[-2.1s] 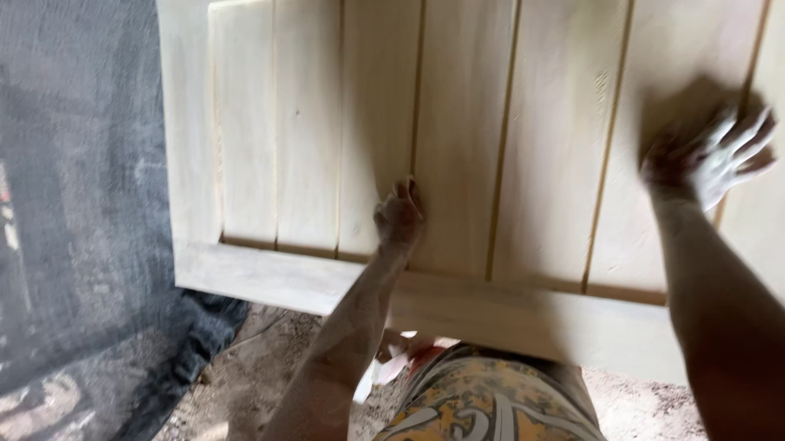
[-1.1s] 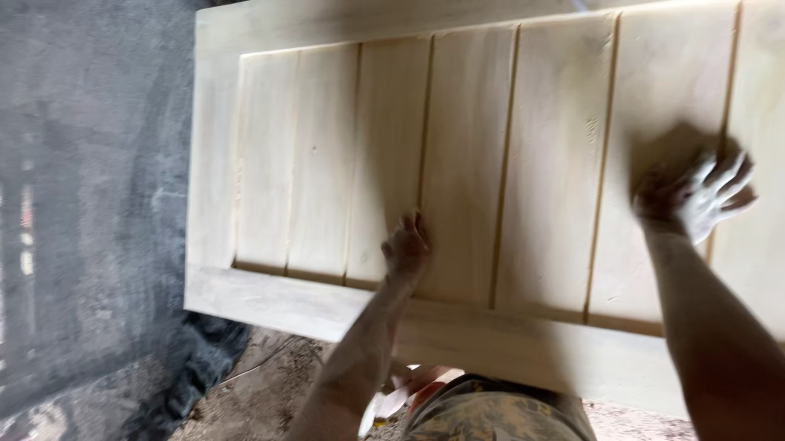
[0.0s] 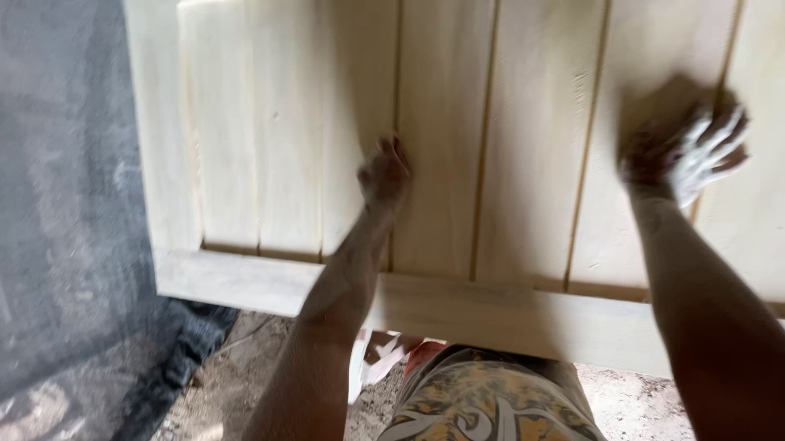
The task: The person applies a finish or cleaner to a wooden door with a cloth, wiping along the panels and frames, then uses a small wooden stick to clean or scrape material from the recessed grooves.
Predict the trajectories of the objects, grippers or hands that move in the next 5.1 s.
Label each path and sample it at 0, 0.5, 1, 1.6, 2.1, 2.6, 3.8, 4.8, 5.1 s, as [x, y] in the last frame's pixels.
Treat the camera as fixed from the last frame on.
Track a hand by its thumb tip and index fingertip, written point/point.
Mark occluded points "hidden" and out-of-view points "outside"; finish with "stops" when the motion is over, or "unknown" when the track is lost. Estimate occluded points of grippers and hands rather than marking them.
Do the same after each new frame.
small wooden stick: [396, 148] [393, 78] [339, 288] [385, 422] outside [188, 391] [329, 33] hidden hidden
left hand: [372, 163]/[382, 142] [381, 67]/[388, 57] [330, 270]/[340, 277] [388, 436]/[382, 415] outside [190, 392]/[197, 360] [157, 144]/[130, 111] [146, 146]/[127, 117] [143, 145]/[127, 118]
right hand: [646, 121]/[708, 95] [634, 126]/[704, 92] [498, 266]/[535, 220] outside/[394, 420] outside [193, 403]/[195, 402] [327, 39]/[336, 27] [325, 134]/[330, 138] [314, 151]/[321, 154]

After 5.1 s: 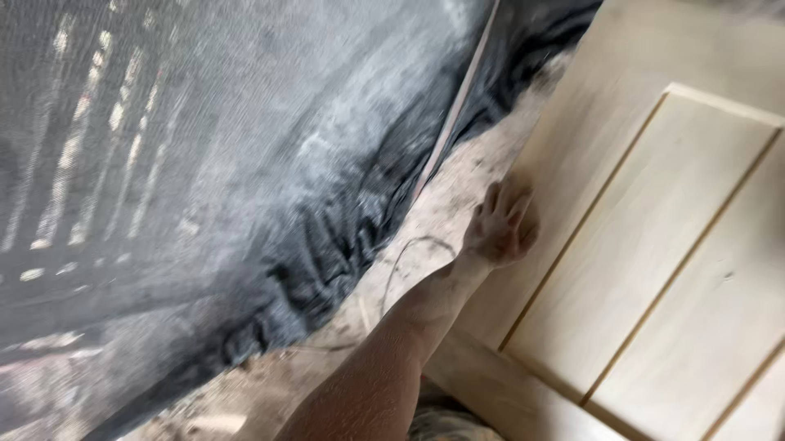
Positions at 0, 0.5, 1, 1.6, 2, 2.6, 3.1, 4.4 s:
small wooden stick: hidden outside [742, 387] outside [727, 426] outside [719, 416] hidden
left hand: [533, 231]/[528, 192] [530, 231]/[521, 192] [533, 236]/[522, 195] [527, 238]/[521, 205] [523, 236]/[518, 208] [529, 230]/[520, 203] [529, 234]/[519, 201] [523, 223]/[513, 193]
right hand: [734, 336]/[740, 343] [779, 316]/outside [754, 390]/[750, 399] outside [726, 413]/[736, 421] outside [718, 398]/[731, 402] [614, 275]/[628, 282]

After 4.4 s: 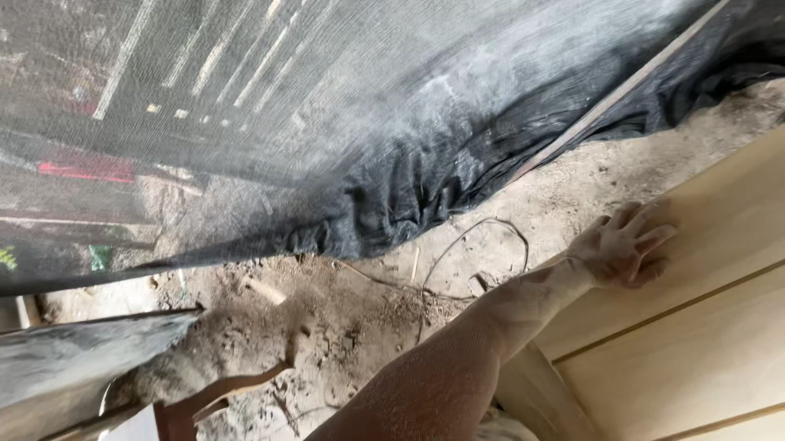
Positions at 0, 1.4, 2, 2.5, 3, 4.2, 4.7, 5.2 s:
left hand: [677, 255]/[681, 218] [665, 271]/[678, 233] [656, 268]/[667, 230] [660, 270]/[671, 234] [655, 272]/[666, 234] [669, 263]/[690, 227] stops
right hand: [752, 359]/[764, 374] outside outside outside outside outside outside outside

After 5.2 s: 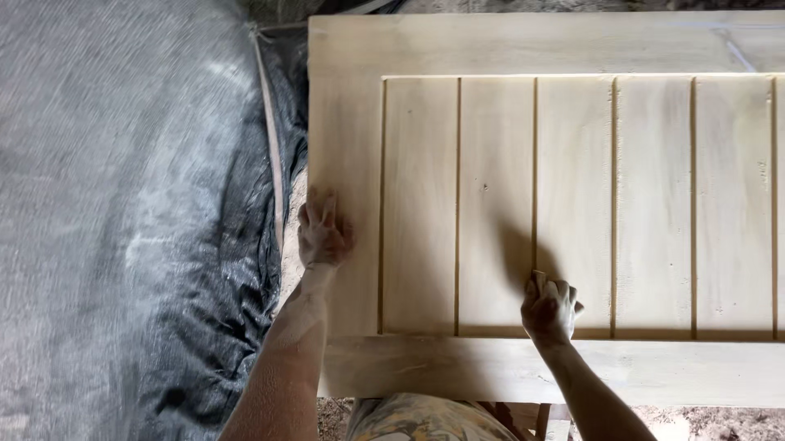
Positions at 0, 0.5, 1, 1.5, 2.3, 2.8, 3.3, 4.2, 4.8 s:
small wooden stick: [537, 285] [549, 97] [535, 266] [551, 121] [538, 95] [533, 281] [543, 126] [541, 99] [535, 299]
left hand: [347, 216]/[333, 189] [348, 219]/[335, 191] [349, 216]/[332, 190] [347, 214]/[332, 186] [345, 221]/[328, 194] [347, 217]/[326, 190] [347, 224]/[325, 195] [352, 217]/[329, 187] [356, 232]/[328, 201]
right hand: [530, 275]/[535, 277] [545, 84]/[570, 84] [529, 265]/[534, 250] [542, 112]/[552, 108] [536, 92]/[551, 92] [531, 274]/[542, 272] [541, 141]/[553, 143] [538, 93]/[559, 67] [526, 290]/[535, 280]

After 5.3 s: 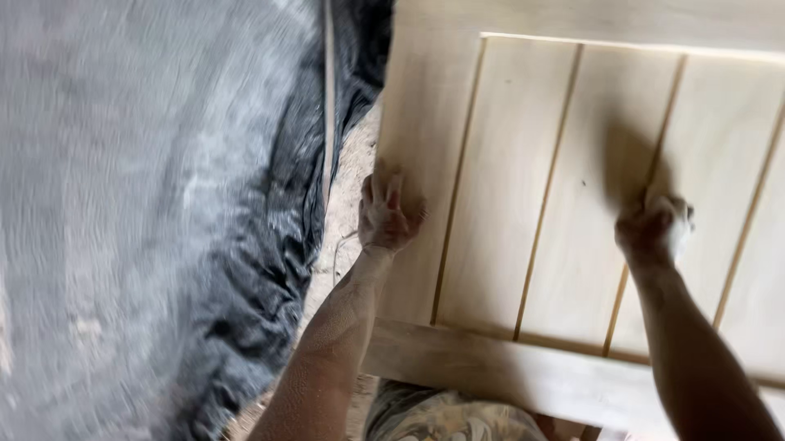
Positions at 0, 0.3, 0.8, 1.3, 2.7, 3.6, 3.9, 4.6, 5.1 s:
small wooden stick: [644, 208] [613, 268] [533, 279] [529, 247] [554, 127] [544, 175] [550, 86] [544, 165] [531, 259]
right hand: [631, 177]/[641, 194] [613, 266]/[625, 266] [536, 266]/[542, 267] [524, 236]/[533, 240] [548, 112]/[566, 119] [535, 146]/[546, 150] [535, 94]/[545, 100] [541, 148]/[559, 149] [524, 245]/[537, 239]

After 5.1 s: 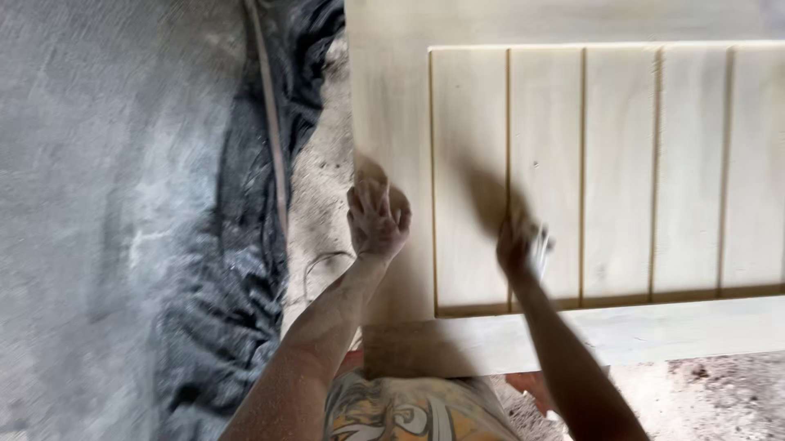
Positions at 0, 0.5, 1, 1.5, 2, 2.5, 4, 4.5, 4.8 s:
small wooden stick: [512, 230] [505, 97] [512, 265] [512, 73] [516, 255] hidden [507, 179] [510, 192] [510, 250]
right hand: [504, 219]/[513, 212] [498, 88]/[523, 76] [503, 255]/[516, 240] [505, 75]/[525, 74] [506, 249]/[514, 239] [502, 116]/[509, 104] [504, 170]/[517, 159] [503, 183]/[517, 170] [504, 244]/[514, 234]

